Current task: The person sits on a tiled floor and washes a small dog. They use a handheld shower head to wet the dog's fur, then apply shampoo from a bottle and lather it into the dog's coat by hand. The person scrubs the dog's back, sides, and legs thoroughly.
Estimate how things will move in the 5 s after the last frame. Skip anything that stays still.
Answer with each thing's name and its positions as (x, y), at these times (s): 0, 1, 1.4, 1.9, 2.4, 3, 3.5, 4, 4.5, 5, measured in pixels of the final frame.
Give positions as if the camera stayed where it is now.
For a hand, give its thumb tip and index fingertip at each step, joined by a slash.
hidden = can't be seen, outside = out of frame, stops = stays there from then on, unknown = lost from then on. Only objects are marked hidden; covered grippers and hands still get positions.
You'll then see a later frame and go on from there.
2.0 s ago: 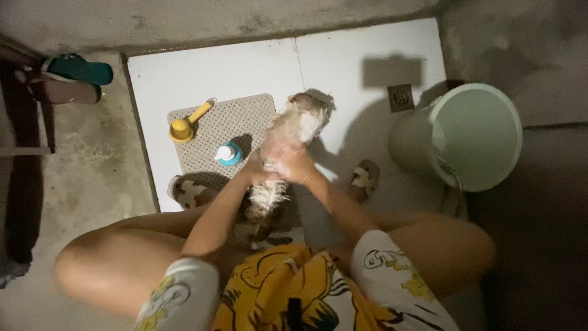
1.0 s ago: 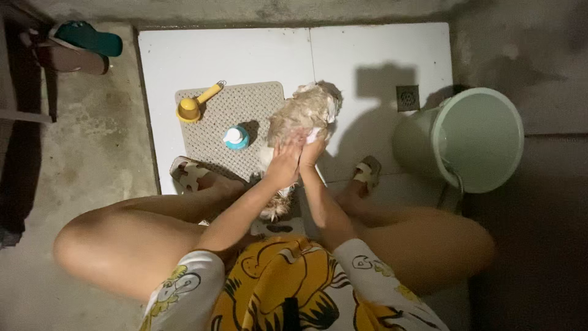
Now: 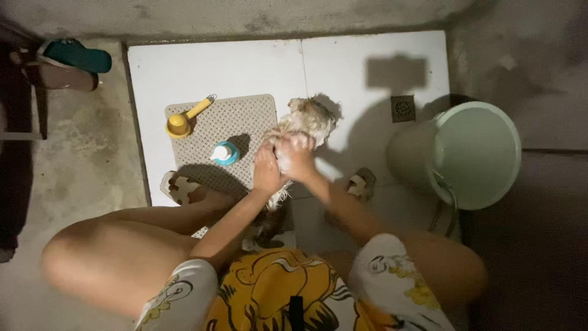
small wet tan and white dog: (290, 149) (288, 149) (288, 147) (290, 147) (298, 142) (296, 133) (275, 143) (289, 154) (288, 149) (270, 156)
left hand: (295, 169)/(272, 138) (296, 169)/(271, 143) (269, 155)/(261, 163) (278, 161)/(272, 150) (302, 160)/(299, 126) (318, 137)/(308, 96) (319, 112)/(314, 104) (323, 84)/(328, 78) (274, 94)/(282, 89) (204, 137)/(206, 140)
right hand: (293, 137)/(296, 122) (293, 128)/(288, 120) (279, 145)/(270, 135) (297, 120)/(304, 107) (310, 109)/(318, 102) (306, 95)/(304, 90) (342, 96)/(336, 94) (303, 116)/(310, 108) (314, 85)/(316, 89) (284, 123)/(286, 118)

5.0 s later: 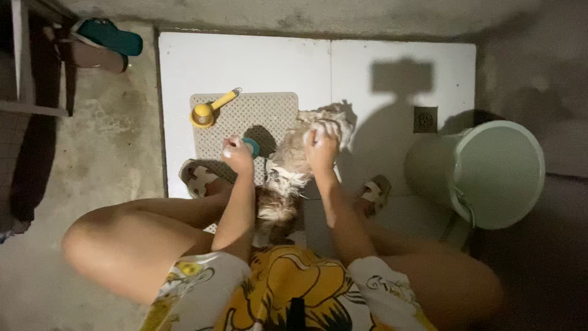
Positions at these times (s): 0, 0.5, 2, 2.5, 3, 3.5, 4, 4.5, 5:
small wet tan and white dog: (294, 162) (303, 159) (310, 150) (307, 146) (310, 138) (291, 143) (308, 158) (307, 171) (312, 154)
left hand: (230, 135)/(231, 138) (243, 132)/(238, 129) (330, 140)/(333, 122) (325, 162)/(299, 125) (322, 146)/(330, 125) (333, 122)/(328, 121) (350, 120)/(346, 107) (307, 145)/(314, 132) (302, 152)/(303, 139)
right hand: (312, 130)/(314, 125) (319, 131)/(319, 127) (355, 112)/(344, 106) (328, 106)/(327, 106) (331, 103)/(330, 94) (355, 82)/(345, 89) (359, 113)/(350, 107) (330, 137)/(339, 124) (303, 161)/(304, 149)

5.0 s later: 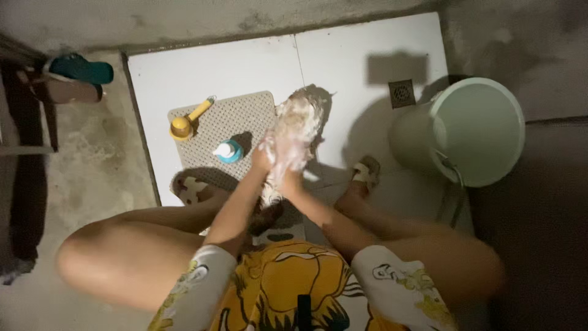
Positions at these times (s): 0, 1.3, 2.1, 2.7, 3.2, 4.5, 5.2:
left hand: (280, 145)/(279, 132) (295, 147)/(287, 124) (306, 113)/(300, 97) (274, 144)/(274, 136) (267, 159)/(261, 151) (262, 154)/(255, 137) (300, 118)/(302, 102)
right hand: (279, 153)/(278, 141) (312, 127)/(314, 121) (322, 105)/(322, 91) (277, 154)/(270, 141) (273, 164)/(263, 152) (263, 164)/(262, 144) (324, 118)/(304, 115)

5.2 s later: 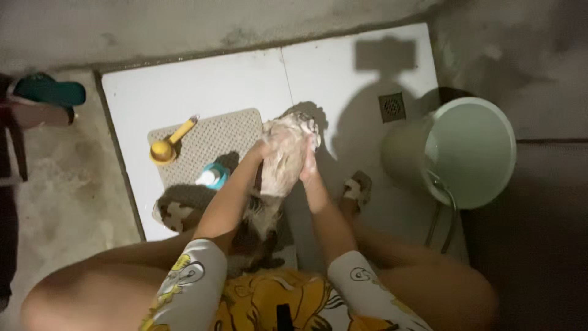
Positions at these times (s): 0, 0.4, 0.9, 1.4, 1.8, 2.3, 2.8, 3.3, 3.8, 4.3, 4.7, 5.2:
small wet tan and white dog: (282, 165) (282, 161) (281, 169) (274, 162) (274, 165) (274, 164) (277, 152) (275, 150) (254, 160) (274, 163) (273, 169) (281, 178)
left hand: (287, 139)/(288, 123) (297, 137)/(301, 124) (272, 173)/(271, 161) (272, 195)/(270, 192) (270, 197)/(254, 180) (258, 181)/(255, 177) (277, 192)/(264, 169) (286, 174)/(267, 142) (295, 134)/(290, 130) (307, 129)/(302, 121) (274, 179)/(263, 165) (297, 194)/(289, 188)
right hand: (310, 138)/(291, 136) (288, 140)/(288, 130) (272, 161)/(276, 147) (267, 188)/(265, 183) (265, 183)/(265, 178) (278, 149)/(287, 138) (288, 120)/(296, 106) (303, 98)/(295, 100) (299, 96)/(300, 81) (293, 135)/(292, 125) (295, 151)/(294, 143) (307, 139)/(304, 134)

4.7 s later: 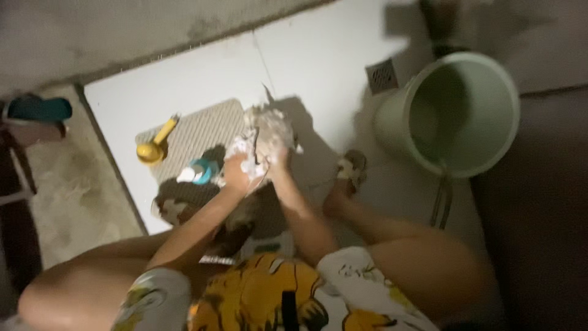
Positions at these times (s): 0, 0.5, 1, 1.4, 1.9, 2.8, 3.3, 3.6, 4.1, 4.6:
small wet tan and white dog: (258, 158) (268, 166) (252, 155) (238, 151) (235, 146) (237, 145) (222, 154) (230, 149) (238, 161) (237, 168)
left hand: (261, 168)/(248, 155) (285, 179)/(277, 174) (300, 137)/(299, 128) (290, 128)/(286, 129) (298, 115)/(293, 117) (296, 138)/(286, 138) (282, 134)/(278, 132) (264, 137)/(262, 131) (178, 162)/(183, 165) (156, 171)/(164, 172)
right hand: (277, 137)/(276, 129) (290, 122)/(286, 118) (300, 111)/(294, 110) (304, 103)/(297, 105) (317, 102)/(298, 92) (312, 100)/(305, 98) (301, 104)/(293, 103) (316, 103)/(307, 103) (278, 130)/(278, 132) (302, 116)/(293, 112)

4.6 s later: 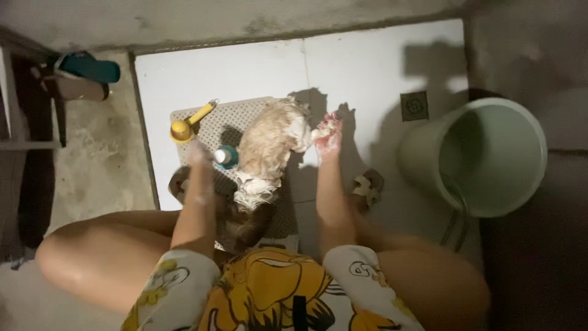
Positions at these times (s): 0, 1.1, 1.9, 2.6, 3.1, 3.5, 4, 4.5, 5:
small wet tan and white dog: (266, 152) (267, 138) (265, 136) (268, 131) (270, 138) (268, 137) (268, 128) (274, 144) (281, 160)
left hand: (189, 136)/(196, 139) (322, 139)/(338, 115) (322, 130)/(314, 133) (335, 120)/(329, 115) (308, 144)/(309, 142) (320, 137)/(320, 134) (334, 112)/(331, 111) (278, 138)/(278, 130) (281, 126)/(282, 124)
right hand: (343, 116)/(334, 110) (339, 117)/(332, 109) (332, 111)/(332, 102) (344, 118)/(328, 107) (353, 108)/(348, 118) (350, 101)/(344, 104) (337, 112)/(330, 105) (339, 109)/(336, 112) (283, 126)/(284, 119)

